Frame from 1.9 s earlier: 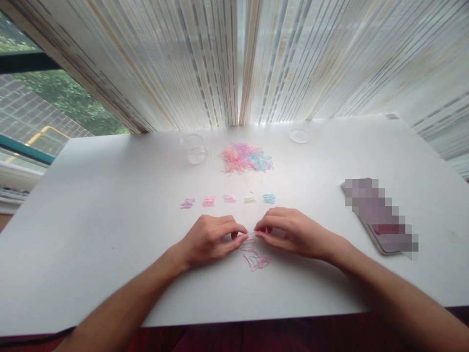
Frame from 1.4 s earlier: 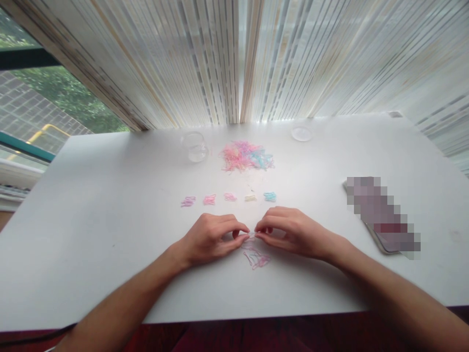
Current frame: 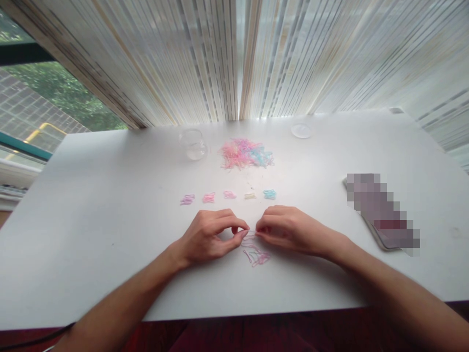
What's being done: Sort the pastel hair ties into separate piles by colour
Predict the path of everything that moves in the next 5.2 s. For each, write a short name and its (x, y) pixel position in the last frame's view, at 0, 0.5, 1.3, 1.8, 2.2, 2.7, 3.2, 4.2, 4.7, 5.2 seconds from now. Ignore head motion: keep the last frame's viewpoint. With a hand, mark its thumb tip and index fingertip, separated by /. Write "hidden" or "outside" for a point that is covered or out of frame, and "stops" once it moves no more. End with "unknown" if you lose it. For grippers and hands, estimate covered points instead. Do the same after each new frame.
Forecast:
light blue hair tie: (252, 232) (250, 228) (252, 228) (272, 192) (269, 193) hidden hidden hidden hidden hidden
pink hair tie: hidden hidden hidden (253, 240) (253, 240) (253, 240) (250, 241) (252, 237) (261, 232) (255, 232)
left hand: (241, 231)/(246, 231) (240, 227)/(243, 230) (240, 228)/(244, 230) (245, 238)/(245, 238) (246, 243)/(246, 242) (237, 244)/(246, 242) (240, 240)/(243, 242) (242, 237)/(245, 238) (243, 240)/(244, 243) (247, 235)/(248, 231)
right hand: (260, 233)/(261, 238) (263, 242)/(263, 242) (262, 230)/(260, 233) (282, 192)/(279, 195) (277, 194)/(276, 197) (274, 208)/(271, 211) (260, 241)/(259, 244) (264, 237)/(265, 241) (270, 231)/(270, 236) (263, 231)/(264, 236)

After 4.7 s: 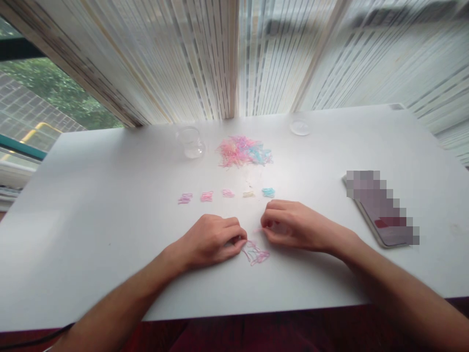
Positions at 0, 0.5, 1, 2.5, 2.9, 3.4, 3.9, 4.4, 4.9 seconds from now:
pink hair tie: (259, 231) (252, 231) (251, 229) (205, 199) hidden hidden hidden hidden hidden
pink hair tie: hidden hidden hidden hidden hidden (252, 246) (251, 238) (250, 235) (249, 232)
left hand: (240, 238)/(242, 241) (244, 233)/(245, 230) (241, 228)/(243, 231) (195, 199)/(197, 198) (232, 234)/(235, 229) (244, 248)/(247, 246) (242, 240)/(243, 241) (240, 234)/(243, 232) (240, 233)/(242, 233)
right hand: (268, 229)/(268, 234) (260, 229)/(261, 234) (258, 229)/(258, 229) (259, 228)/(255, 230) (260, 232)/(257, 236) (261, 244)/(263, 249) (260, 238)/(260, 242) (260, 235)/(259, 239) (257, 236)/(254, 238)

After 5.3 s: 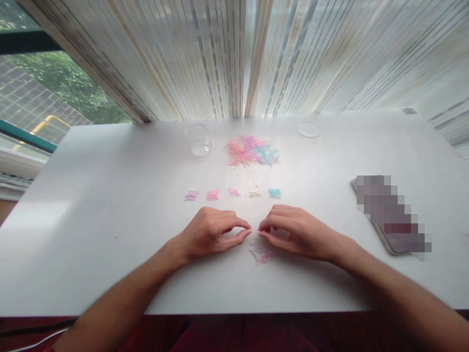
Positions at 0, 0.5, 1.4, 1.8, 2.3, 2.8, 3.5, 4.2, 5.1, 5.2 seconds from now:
pink hair tie: (255, 232) (255, 233) (253, 228) (253, 227) (215, 197) (212, 197) hidden hidden hidden hidden
pale lilac hair tie: hidden hidden hidden hidden hidden hidden hidden (259, 243) (256, 228) (255, 229)
left hand: (245, 230)/(247, 231) (250, 234)/(249, 230) (245, 228)/(247, 229) (244, 226)/(247, 227) (208, 200)/(208, 199) (207, 199)/(203, 198) (238, 230)/(240, 228) (246, 241)/(249, 246) (247, 234)/(249, 225) (248, 231)/(249, 222)
right hand: (263, 234)/(262, 236) (261, 234)/(260, 236) (260, 232)/(257, 233) (262, 229)/(257, 230) (263, 229)/(259, 231) (264, 230)/(259, 233) (270, 232)/(269, 241) (271, 238)/(277, 246) (264, 230)/(262, 232) (264, 230)/(262, 233)

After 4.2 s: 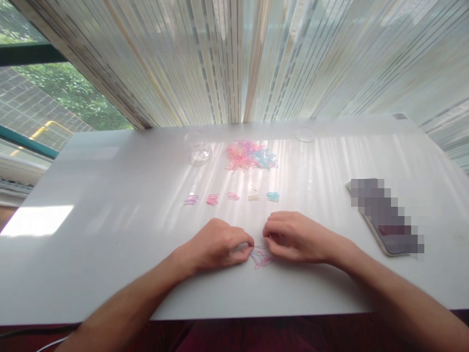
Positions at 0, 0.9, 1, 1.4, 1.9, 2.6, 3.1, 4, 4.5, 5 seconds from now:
pale lilac hair tie: (259, 246) (255, 231) (255, 232) (254, 231) (246, 216) (235, 198) (234, 197) hidden hidden (236, 198)
left hand: (246, 245)/(249, 249) (247, 238)/(249, 228) (247, 235)/(249, 226) (244, 231)/(247, 230) (235, 216)/(237, 217) (229, 200)/(234, 199) (227, 199)/(233, 198) (236, 200)/(236, 202) (234, 198)/(233, 202) (228, 198)/(231, 198)
right hand: (271, 242)/(276, 249) (263, 233)/(262, 236) (263, 233)/(262, 237) (263, 233)/(262, 235) (266, 226)/(264, 230) (265, 231)/(262, 234) stops

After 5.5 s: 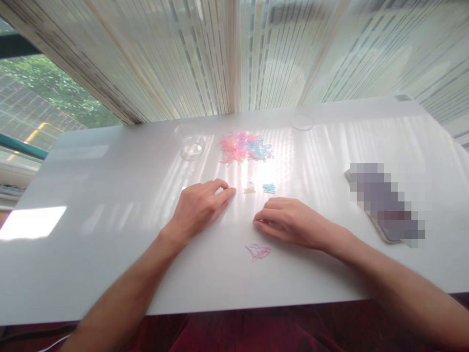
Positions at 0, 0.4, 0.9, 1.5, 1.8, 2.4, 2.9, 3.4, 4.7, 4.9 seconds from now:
pale lilac hair tie: (230, 191) (231, 191) (231, 191) (224, 197) (176, 189) (185, 198) hidden hidden hidden hidden
purple hair tie: hidden hidden hidden hidden hidden hidden hidden (257, 251) (254, 241) (252, 235)
left hand: (224, 193)/(230, 194) (225, 194)/(230, 195) (221, 192)/(225, 194) (214, 198)/(214, 198) (169, 189)/(166, 190) (180, 202)/(175, 200) (224, 231)/(225, 227) (240, 251)/(245, 254) (243, 240)/(246, 242) (240, 233)/(242, 237)
right hand: (259, 223)/(258, 227) (260, 223)/(258, 227) (260, 223)/(259, 228) (261, 222)/(259, 227) (262, 223)/(259, 228) (261, 222)/(260, 228) (265, 228)/(263, 235) (266, 256)/(272, 255) (263, 254)/(270, 251) (261, 245)/(264, 242)

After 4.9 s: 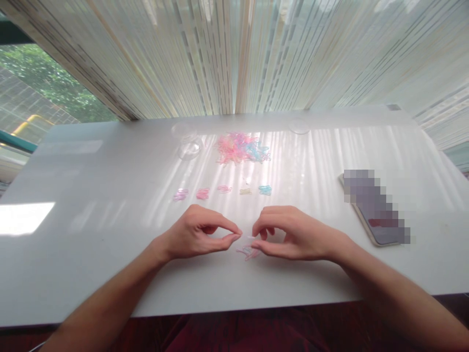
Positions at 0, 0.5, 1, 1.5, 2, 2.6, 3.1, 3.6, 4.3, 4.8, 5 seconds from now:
purple hair tie: (247, 237) (246, 230) (245, 226) (177, 196) (179, 199) (178, 198) (179, 199) hidden hidden hidden hidden
pink hair tie: hidden hidden hidden hidden hidden hidden hidden hidden (248, 252) (245, 252) (247, 236)
left hand: (235, 234)/(237, 238) (233, 231)/(238, 226) (234, 225)/(238, 227) (166, 198)/(163, 197) (170, 202)/(168, 201) (170, 201)/(166, 201) (179, 204)/(167, 204) (204, 219)/(200, 220) (235, 253)/(239, 256) (231, 251)/(234, 255) (236, 240)/(238, 234)
right hand: (255, 246)/(259, 243) (255, 231)/(253, 236) (255, 228)/(253, 232) (257, 224)/(254, 230) (256, 225)/(254, 230) (256, 225)/(254, 230) (256, 225)/(254, 230) (258, 228)/(256, 233) (257, 263)/(258, 258) (255, 252)/(258, 258) (257, 236)/(256, 241)

